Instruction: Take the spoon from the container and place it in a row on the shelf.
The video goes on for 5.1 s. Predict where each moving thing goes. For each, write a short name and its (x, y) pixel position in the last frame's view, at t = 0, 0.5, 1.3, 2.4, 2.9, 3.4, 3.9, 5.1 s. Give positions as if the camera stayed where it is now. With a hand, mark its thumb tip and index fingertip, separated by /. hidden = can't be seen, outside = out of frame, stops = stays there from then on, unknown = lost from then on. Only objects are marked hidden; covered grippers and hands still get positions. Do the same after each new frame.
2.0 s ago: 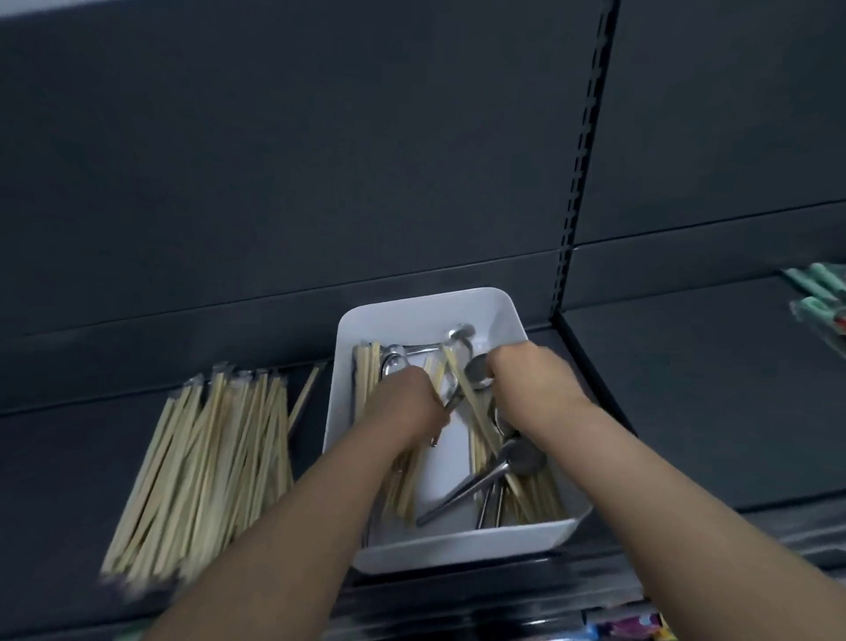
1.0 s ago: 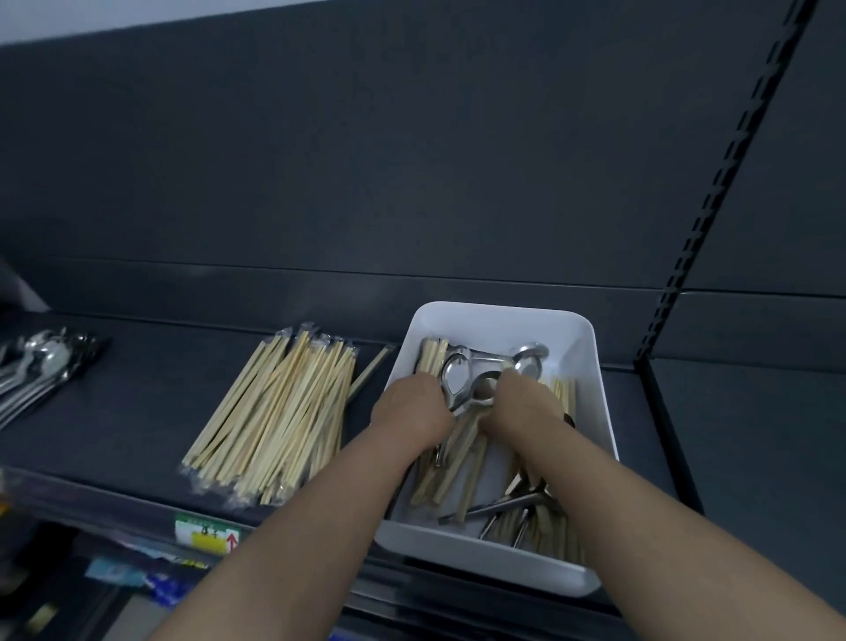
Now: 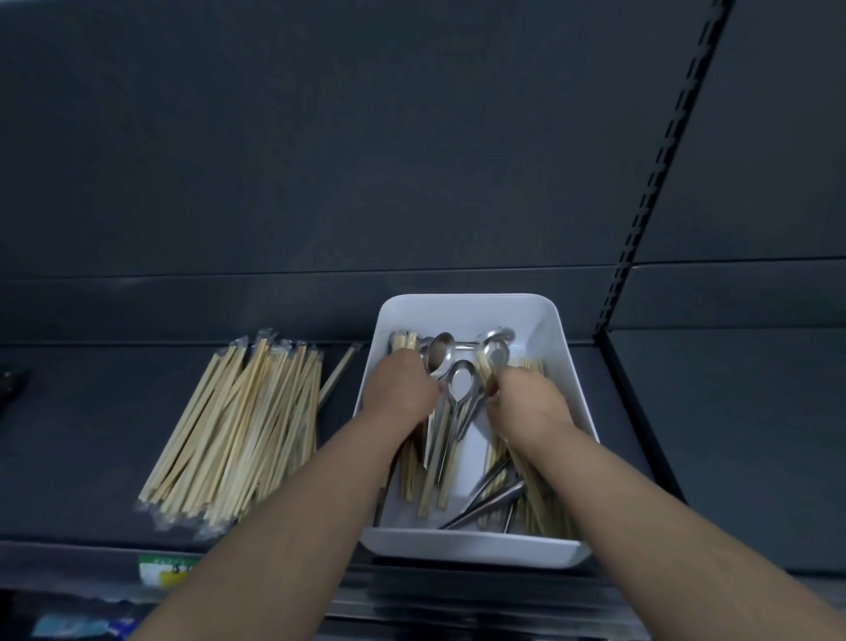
metal spoon: (434, 367) (440, 378) (418, 356) outside outside outside outside hidden
metal spoon: hidden (493, 369) (465, 349) outside (27, 399) (13, 403) stops
left hand: (439, 378)/(420, 382) (428, 379)/(421, 382) (416, 352)/(407, 373) outside outside outside (58, 427)/(79, 430) (452, 406)/(445, 412)
right hand: (499, 397)/(492, 385) (477, 413)/(499, 385) (486, 379)/(493, 325) outside (3, 427)/(13, 416) outside (91, 472)/(113, 446) (540, 425)/(516, 407)

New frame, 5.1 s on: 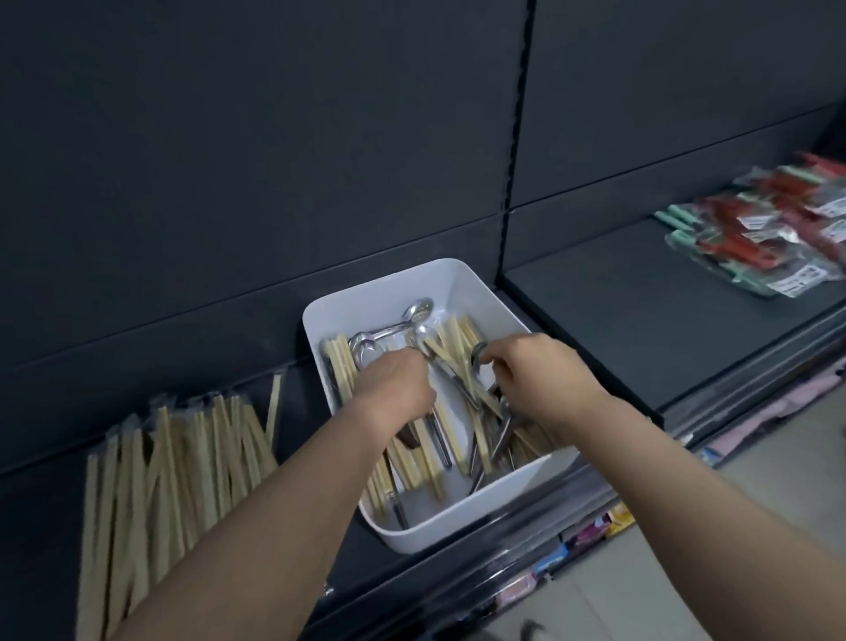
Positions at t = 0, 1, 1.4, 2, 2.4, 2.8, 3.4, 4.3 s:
bunch of metal spoons: (434, 420) (404, 387) (390, 354) outside outside outside outside hidden
pair of metal spoons: (481, 362) (433, 357) (416, 328) (25, 555) outside outside outside outside
left hand: (416, 384)/(413, 392) (391, 398)/(389, 411) (382, 368)/(376, 376) outside outside outside outside (258, 470)/(278, 449)
right hand: (507, 362)/(477, 358) (470, 379)/(464, 367) (452, 346)/(443, 339) (70, 630)/outside outside outside outside (394, 462)/(378, 444)

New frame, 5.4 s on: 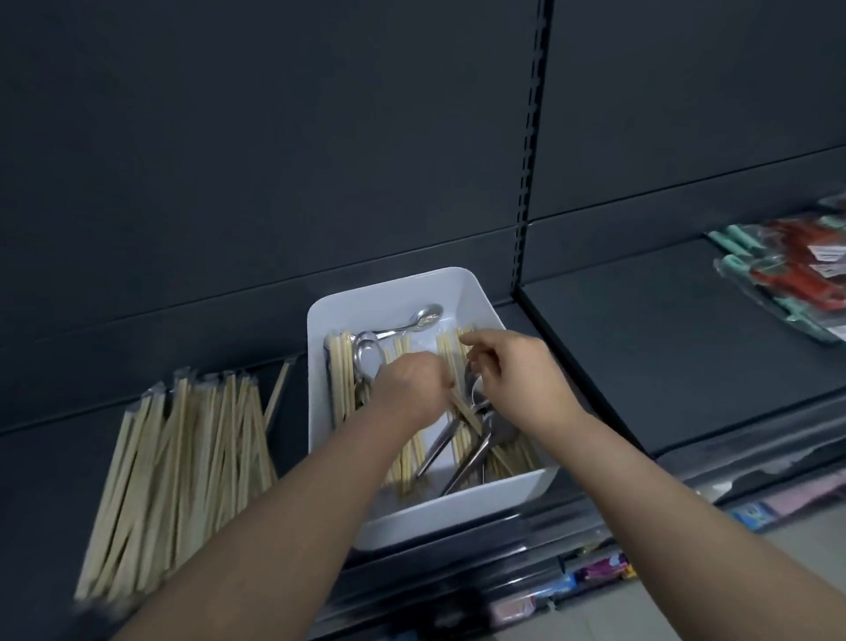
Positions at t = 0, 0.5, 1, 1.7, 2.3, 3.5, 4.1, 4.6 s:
wrapped pair of chopsticks: (456, 403) (366, 350) (352, 339) (405, 364) (288, 336) (296, 421) stops
bundle of wrapped chopsticks: hidden hidden (405, 417) (464, 364) (340, 353) (237, 454) stops
metal spoon: hidden hidden hidden hidden hidden (428, 396) (423, 379) (435, 327)
left hand: (439, 385)/(442, 386) (390, 370)/(386, 352) (350, 371)/(361, 363) (413, 374)/(398, 360) (292, 345)/(306, 357) (367, 392)/(374, 389) (391, 403)/(377, 400) (389, 399)/(378, 399)
right hand: (490, 355)/(461, 335) (472, 384)/(452, 373) (409, 398)/(410, 387) (458, 357)/(454, 337) (329, 345)/(321, 330) (449, 373)/(435, 374) (434, 387)/(438, 373) (450, 341)/(445, 323)

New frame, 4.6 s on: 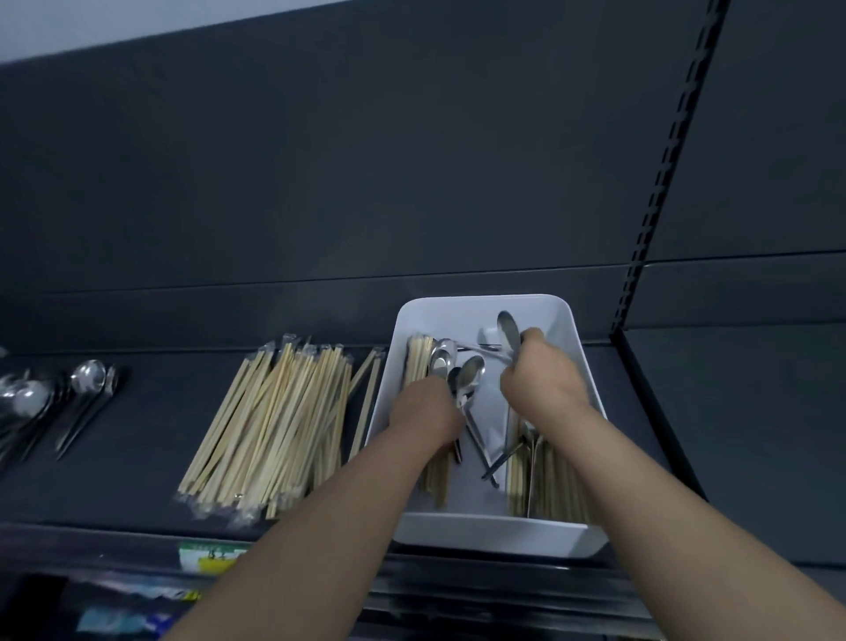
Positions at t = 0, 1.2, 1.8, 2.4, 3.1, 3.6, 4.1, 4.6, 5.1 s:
two metal spoons: (460, 386) (435, 327) (66, 436) (23, 425) (79, 409) (79, 409) hidden hidden hidden
metal spoon: (514, 350) (478, 348) (131, 446) (95, 429) (124, 401) stops
metal spoon: hidden hidden hidden hidden hidden hidden hidden (520, 445) (465, 375)
few metal spoons: hidden hidden hidden hidden hidden hidden (507, 447) (537, 415) (518, 397)
left hand: (453, 409)/(444, 405) (422, 349)/(421, 361) (39, 477)/(21, 498) (5, 452)/outside (28, 427)/(34, 418) (136, 447)/(152, 437) (427, 441)/(440, 434) (503, 445)/(497, 454) (456, 399)/(453, 401)
right hand: (526, 368)/(526, 349) (487, 345)/(481, 329) (124, 451)/(132, 441) (81, 432)/(90, 421) (94, 414)/(120, 405) (198, 458)/(213, 446) (542, 482)/(530, 482) (533, 459)/(551, 446) (539, 401)/(532, 391)

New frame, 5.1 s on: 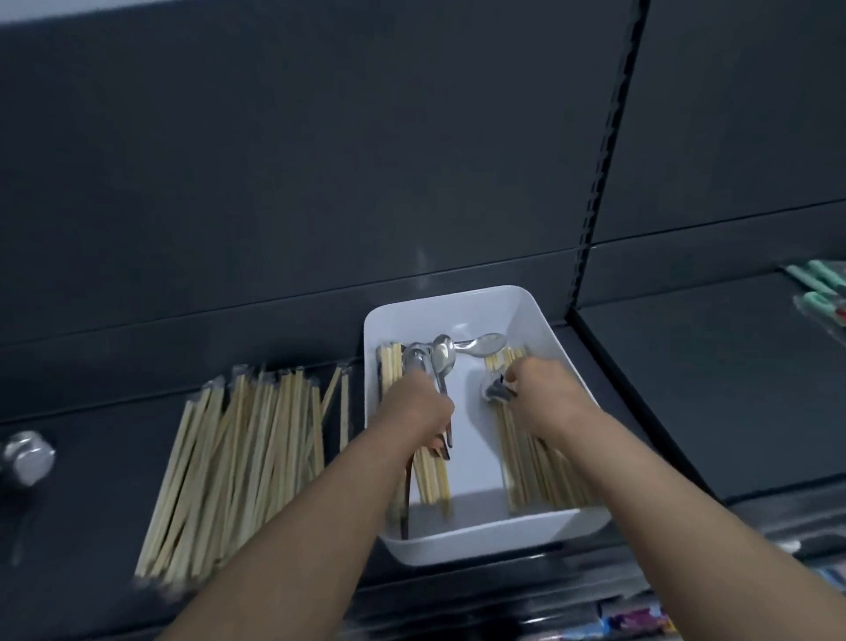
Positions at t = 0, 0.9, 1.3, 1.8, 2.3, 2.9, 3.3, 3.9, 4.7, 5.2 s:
metal spoon: (444, 377) (383, 336) (163, 457) outside outside hidden hidden hidden hidden hidden
few metal spoons: (501, 390) (432, 341) (214, 432) outside outside stops
two wrapped chopstick pairs: hidden hidden hidden hidden hidden hidden hidden (425, 424) (473, 389) (455, 369)
left hand: (439, 403)/(436, 406) (389, 361)/(400, 380) (179, 480)/(183, 506) outside outside outside (131, 537)/(154, 534) (469, 440)/(462, 451) (452, 425)/(447, 421) (441, 401)/(433, 400)
right hand: (525, 391)/(513, 381) (457, 342)/(439, 329) (239, 458)/(207, 432) outside outside (7, 528)/(11, 518) (202, 532)/(208, 501) (565, 426)/(529, 401) (528, 432)/(524, 410) (530, 418)/(528, 412)

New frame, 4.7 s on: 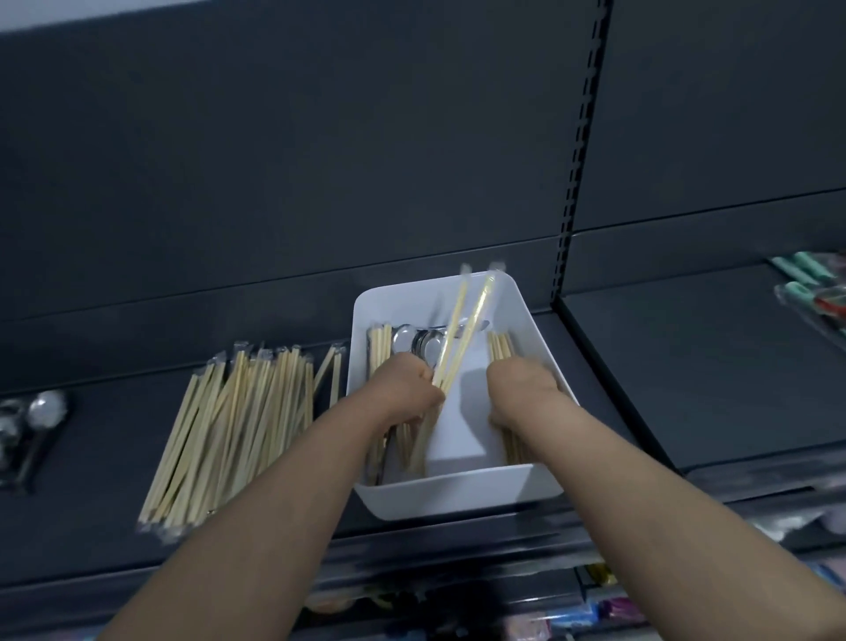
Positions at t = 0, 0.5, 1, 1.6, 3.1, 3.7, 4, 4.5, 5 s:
two wrapped chopstick pairs: (449, 363) (433, 343) (262, 380) (228, 445) (245, 426) (245, 426) hidden hidden hidden
few wrapped chopsticks: (508, 390) (499, 379) (303, 364) (288, 442) (279, 422) (279, 422) hidden hidden hidden
metal spoon: (434, 350) (434, 350) (434, 350) (434, 350) (426, 353) (409, 315) (259, 308) outside outside
metal spoon: hidden hidden hidden hidden hidden (442, 336) (295, 316) (6, 435) outside
left hand: (430, 397)/(424, 391) (421, 374)/(411, 371) (261, 375)/(249, 382) (226, 384)/(243, 369) (410, 372)/(405, 384) (390, 354)/(397, 362) (245, 353)/(251, 363) outside outside
right hand: (501, 405)/(500, 385) (502, 391)/(500, 385) (287, 377)/(294, 365) (287, 397)/(286, 390) (466, 375)/(461, 366) (462, 365)/(450, 349) (317, 346)/(308, 329) (27, 466)/(34, 443) outside

